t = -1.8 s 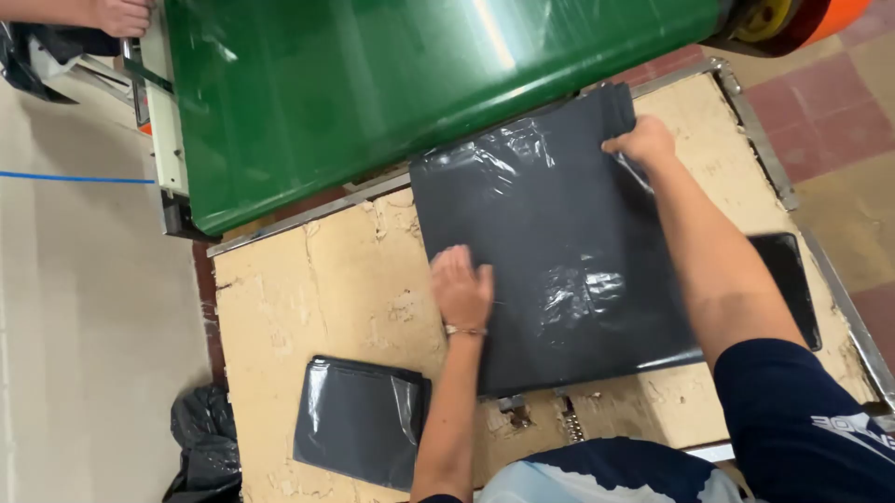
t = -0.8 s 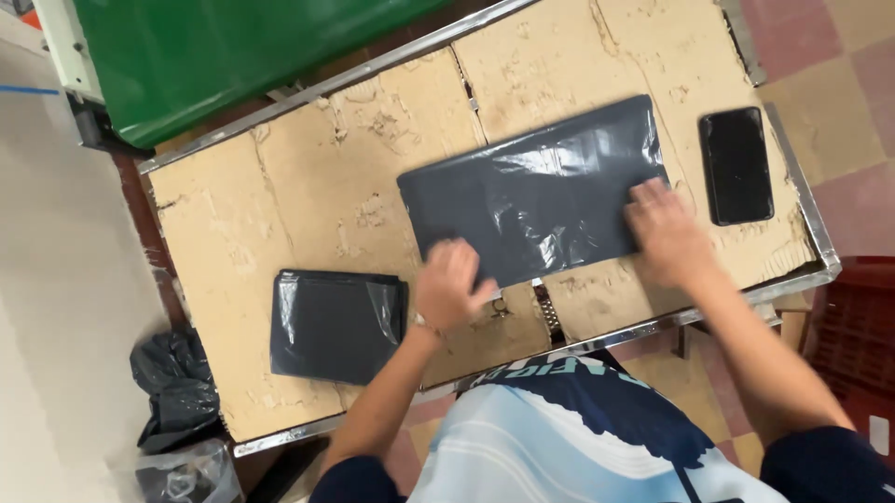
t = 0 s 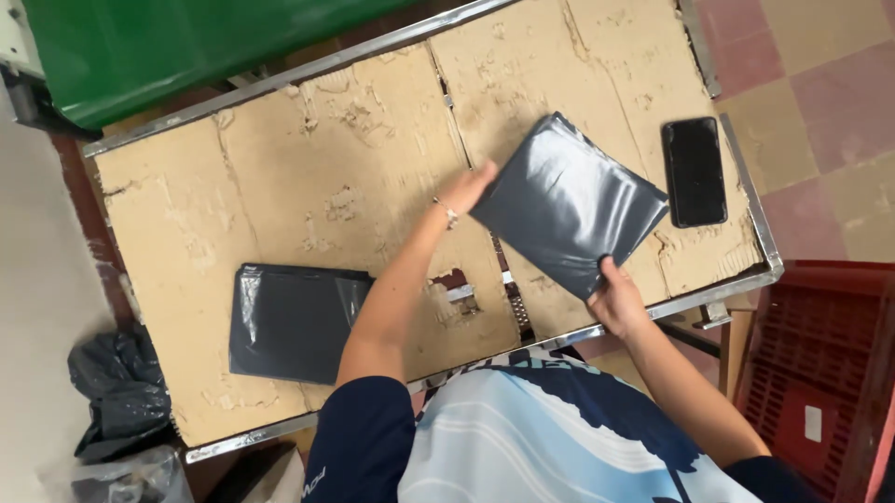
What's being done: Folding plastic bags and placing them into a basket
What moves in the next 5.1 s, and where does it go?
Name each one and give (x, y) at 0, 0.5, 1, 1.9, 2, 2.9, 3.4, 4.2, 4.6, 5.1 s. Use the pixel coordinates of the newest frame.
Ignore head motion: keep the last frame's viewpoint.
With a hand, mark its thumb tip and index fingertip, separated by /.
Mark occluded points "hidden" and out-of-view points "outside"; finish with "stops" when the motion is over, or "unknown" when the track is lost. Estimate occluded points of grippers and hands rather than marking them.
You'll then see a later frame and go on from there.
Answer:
black plastic bag: (571, 204) (577, 222) (307, 317) (396, 370) (531, 400) outside outside hidden hidden hidden
left hand: (491, 170)/(494, 191) (540, 200)/(523, 189) (226, 342)/(210, 352) (356, 380)/(367, 361) (490, 393)/(512, 380) outside outside (662, 370)/(660, 342) (415, 330)/(415, 321) (303, 283)/(300, 270)
right hand: (604, 254)/(594, 252) (614, 255)/(607, 253) (371, 319)/(368, 301) (432, 381)/(420, 315) (573, 390)/(565, 363) outside outside outside (531, 239)/(546, 206) (477, 242)/(508, 201)

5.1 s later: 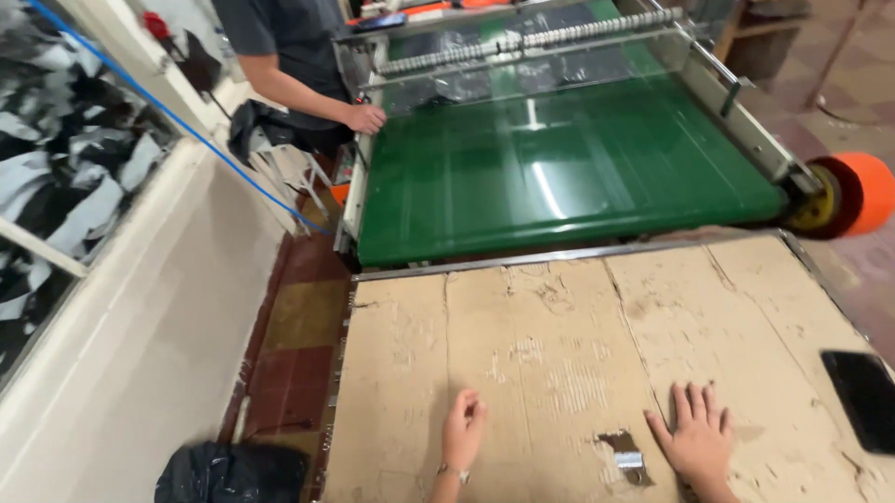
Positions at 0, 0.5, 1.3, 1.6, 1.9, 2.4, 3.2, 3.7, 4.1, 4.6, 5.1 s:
black plastic bag: (441, 78) (441, 78) (441, 78) (441, 78) (446, 217) (448, 377) (481, 358) (478, 359) (478, 354) (481, 355) (484, 413)
black plastic bag: (576, 59) (576, 59) (576, 59) (576, 59) (635, 214) (664, 296) stops
left hand: (482, 406)/(479, 396) (487, 400)/(486, 394) (448, 276)/(460, 283) (429, 268)/(450, 269) (425, 300)/(430, 311) outside (407, 473)/(394, 487) (518, 398)/(499, 366) (517, 394)/(500, 365) (424, 348)/(454, 350) (399, 392)/(384, 385)
right hand: (646, 413)/(675, 384) (644, 408)/(670, 383) (623, 252)/(609, 256) (631, 231)/(615, 247) (625, 302)/(622, 306) (538, 429)/(538, 410) (551, 372)/(557, 367) (542, 318)/(557, 323) (516, 292)/(540, 273) (517, 282)/(521, 272) (575, 463)/(567, 446)

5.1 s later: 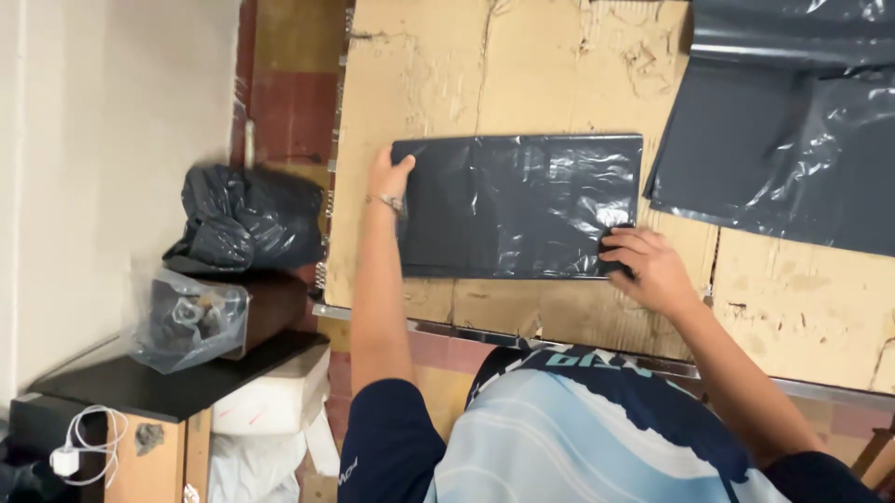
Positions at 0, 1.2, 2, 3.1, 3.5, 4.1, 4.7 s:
black plastic bag: (515, 207) (534, 261) (496, 223) stops
black plastic bag: (790, 119) (790, 119) (790, 119) (884, 385) (783, 179) (731, 164) (754, 155)
left hand: (414, 157)/(397, 145) (469, 218)/(490, 253) (672, 218)/(700, 154) outside outside/(695, 15) (645, 81)/(639, 76) (780, 155)/(778, 132)
right hand: (605, 277)/(602, 259) (544, 321)/(543, 325) (692, 284)/(671, 281) outside outside outside outside

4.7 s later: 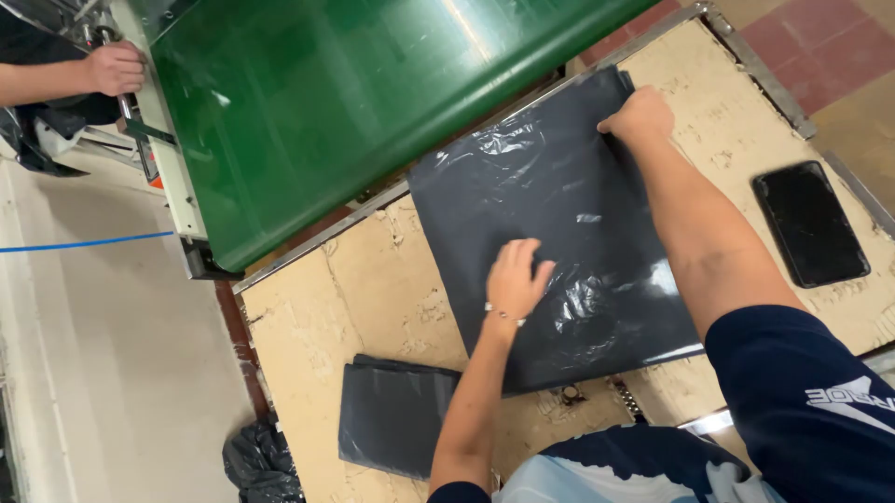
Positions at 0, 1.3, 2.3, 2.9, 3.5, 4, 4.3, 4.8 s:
black plastic bag: (559, 238) (582, 301) (678, 298) (677, 398) (415, 394) (420, 417) (510, 499) outside
left hand: (543, 260)/(533, 243) (544, 393)/(540, 383) (615, 285)/(584, 274) (569, 443)/(545, 432) (351, 408)/(337, 414) (385, 399)/(365, 385) outside outside
right hand: (595, 128)/(638, 108) (619, 379)/(601, 351) (724, 343)/(709, 343) (635, 386)/(664, 398) (445, 416)/(447, 414) (449, 442)/(465, 380) outside/(521, 484) outside

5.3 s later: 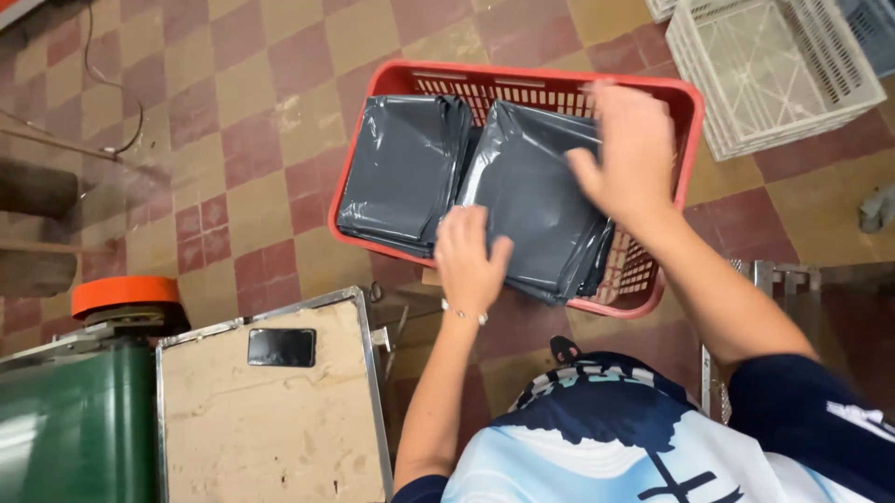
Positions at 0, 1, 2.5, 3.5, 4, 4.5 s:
left hand: (510, 240)/(484, 211) (524, 340)/(497, 299) outside outside outside outside
right hand: (566, 159)/(579, 102) (509, 163)/(500, 112) outside outside/(308, 492) outside outside

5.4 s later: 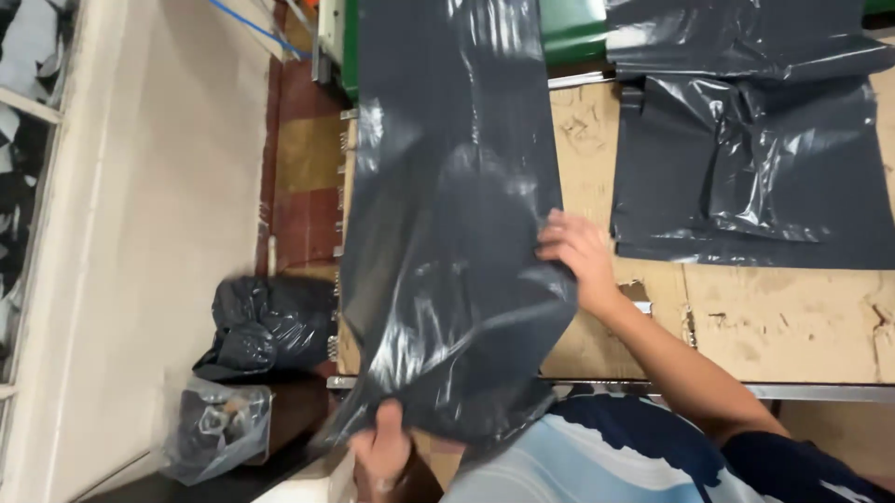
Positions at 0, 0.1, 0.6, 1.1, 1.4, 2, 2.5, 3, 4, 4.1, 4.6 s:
black plastic bag: (450, 231) (447, 265) (461, 244) (467, 202) (451, 177) (448, 135) (432, 175) (456, 273) (513, 308) (526, 330) (513, 303)
left hand: (388, 401)/(373, 399) (372, 424)/(342, 412) (405, 237)/(381, 231) (421, 319)/(411, 316) (514, 241)/(497, 212) (521, 228)/(507, 206) (370, 216)/(424, 210) (407, 266)/(379, 251) (480, 379)/(473, 375) (495, 371)/(492, 367) (432, 289)/(418, 286)
right hand: (548, 263)/(546, 251) (552, 328)/(551, 319) (569, 208)/(574, 204) (565, 211)/(574, 204) (567, 172)/(581, 166) (531, 91)/(549, 98) (533, 160)/(541, 149) (580, 315)/(580, 301) (477, 380)/(469, 352) (495, 395)/(486, 374) (613, 312)/(602, 303)

